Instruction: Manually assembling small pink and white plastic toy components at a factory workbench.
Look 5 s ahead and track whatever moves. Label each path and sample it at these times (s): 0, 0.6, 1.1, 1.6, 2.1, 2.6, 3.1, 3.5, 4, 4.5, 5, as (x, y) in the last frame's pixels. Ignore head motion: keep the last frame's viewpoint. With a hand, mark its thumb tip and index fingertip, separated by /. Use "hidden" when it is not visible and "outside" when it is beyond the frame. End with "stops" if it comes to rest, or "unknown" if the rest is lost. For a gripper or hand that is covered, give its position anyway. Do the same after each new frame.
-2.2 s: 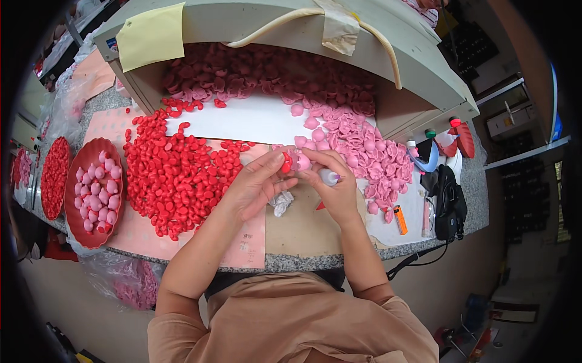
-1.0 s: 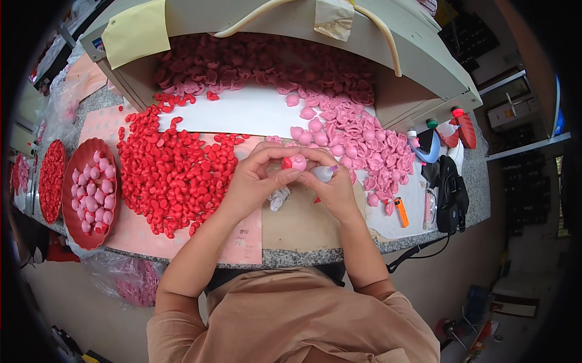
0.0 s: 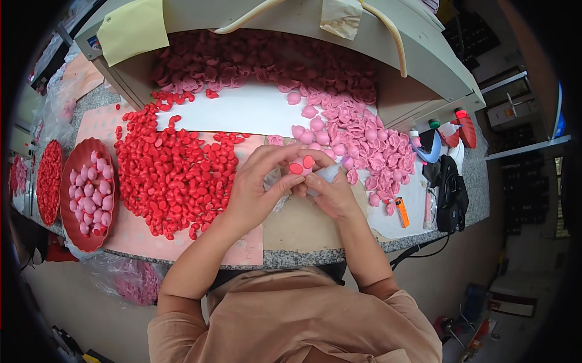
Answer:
pink toy figure with red feet: (301, 166) (301, 168) (299, 167) (299, 169) (296, 167) (290, 168) (292, 174) (296, 173) (293, 167) (289, 165) (299, 163)
left hand: (297, 179)/(297, 153) (295, 180)/(294, 159) (293, 179)/(293, 159) (296, 180)/(295, 161) (292, 178)/(291, 158) (290, 183)/(289, 157) (295, 185)/(294, 162) (295, 185)/(297, 165) (288, 180)/(291, 157) (286, 179)/(286, 150) (282, 173)/(285, 156)
right hand: (309, 174)/(298, 155) (302, 180)/(301, 158) (300, 178)/(299, 156) (301, 182)/(301, 158) (300, 178)/(300, 156) (301, 177)/(298, 163) (302, 181)/(305, 171) (306, 179)/(307, 170) (300, 179)/(301, 162) (297, 177)/(300, 157) (308, 172)/(308, 157)

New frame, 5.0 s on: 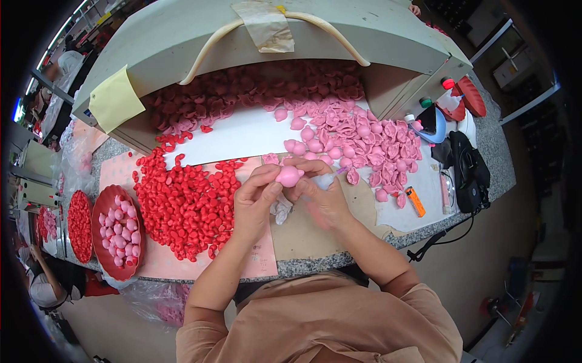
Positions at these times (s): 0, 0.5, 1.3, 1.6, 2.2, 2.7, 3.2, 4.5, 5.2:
pink toy figure with red feet: (289, 176) (287, 179) (280, 178) (280, 177) (277, 177) (276, 177) (275, 177) (278, 179) (277, 183)
small glue bottle with purple nozzle: (324, 181) (320, 183) (314, 183) (316, 182) (314, 188) stops
left hand: (277, 189)/(276, 172) (273, 190)/(273, 173) (264, 184)/(266, 171) (265, 185)/(268, 171) (256, 184)/(263, 169) (258, 183)/(265, 167) (256, 181)/(261, 166) (261, 183)/(267, 170) (260, 188)/(267, 176)
right hand: (298, 183)/(297, 169) (299, 184)/(291, 167) (294, 179)/(288, 168) (294, 179)/(290, 170) (289, 183)/(282, 166) (290, 182)/(282, 167) (289, 181)/(280, 166) (291, 183)/(283, 167) (287, 190)/(280, 174)

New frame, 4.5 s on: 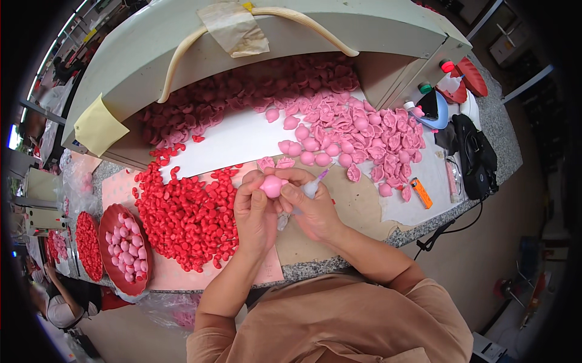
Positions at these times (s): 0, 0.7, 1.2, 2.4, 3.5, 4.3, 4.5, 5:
pink toy figure with red feet: (272, 186) (271, 191) (270, 191) (274, 178) (276, 176) (278, 183) (277, 182) (286, 187)
small glue bottle with purple nozzle: (310, 189) (309, 193) (309, 192) (310, 189) (313, 177) stops
left hand: (254, 193)/(260, 178) (254, 198)/(260, 184) (253, 198)/(258, 185) (260, 184)/(268, 165) (267, 185)/(267, 163) (271, 189)/(273, 171) (270, 187)/(273, 170) (277, 190)/(279, 175)
right hand: (286, 189)/(276, 173) (282, 197)/(273, 180) (281, 197)/(273, 181) (282, 194)/(279, 170) (288, 180)/(278, 167) (290, 186)/(283, 174) (288, 185)/(283, 175) (289, 175)/(285, 173)

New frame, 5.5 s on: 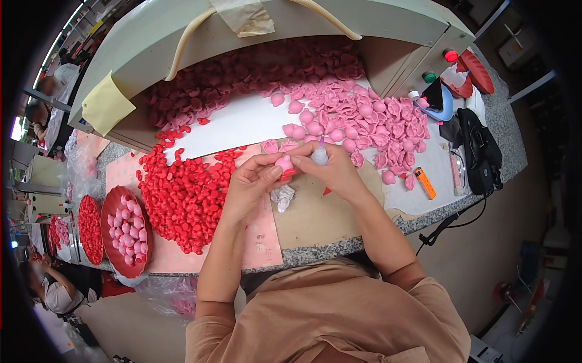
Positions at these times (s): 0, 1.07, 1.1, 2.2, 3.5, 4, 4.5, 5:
pink toy figure with red feet: (285, 167) (280, 163) (280, 162) (276, 158) hidden hidden hidden hidden
small glue bottle with purple nozzle: (319, 156) (313, 161) (313, 160) (309, 168) (330, 151) (308, 156) (301, 148) (313, 143)
pink plastic half shell: hidden hidden hidden hidden hidden (265, 98) (239, 141) (259, 149)
left hand: (276, 169)/(279, 156) (283, 175)/(267, 142) (283, 175)/(268, 142) (278, 170)/(270, 151) (236, 99)/(234, 89) (265, 103)/(267, 92) (227, 140)/(241, 121) (247, 150)/(261, 132)
right hand: (296, 161)/(292, 158) (289, 170)/(282, 153) (290, 170)/(283, 153) (294, 158)/(281, 149) (320, 139)/(322, 129) (293, 163)/(295, 148) (298, 147)/(292, 143) (314, 143)/(309, 137)

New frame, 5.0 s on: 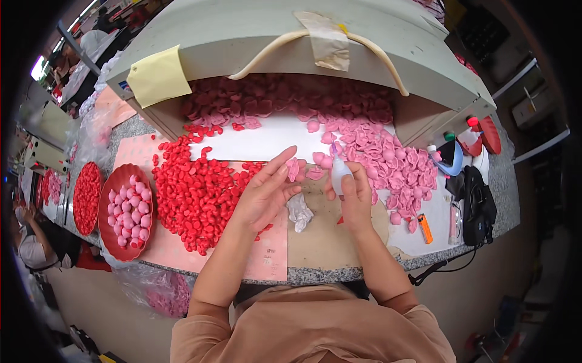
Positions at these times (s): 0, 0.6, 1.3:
small glue bottle with purple nozzle: (341, 175) (332, 175) (303, 203)
pink plastic half shell: (292, 169) (250, 146) (230, 146)
left hand: (282, 167)/(295, 153) (240, 150)/(250, 134) (210, 144)/(230, 133)
right hand: (343, 175)/(338, 169) (330, 177)/(330, 164) (289, 209)/(284, 196)

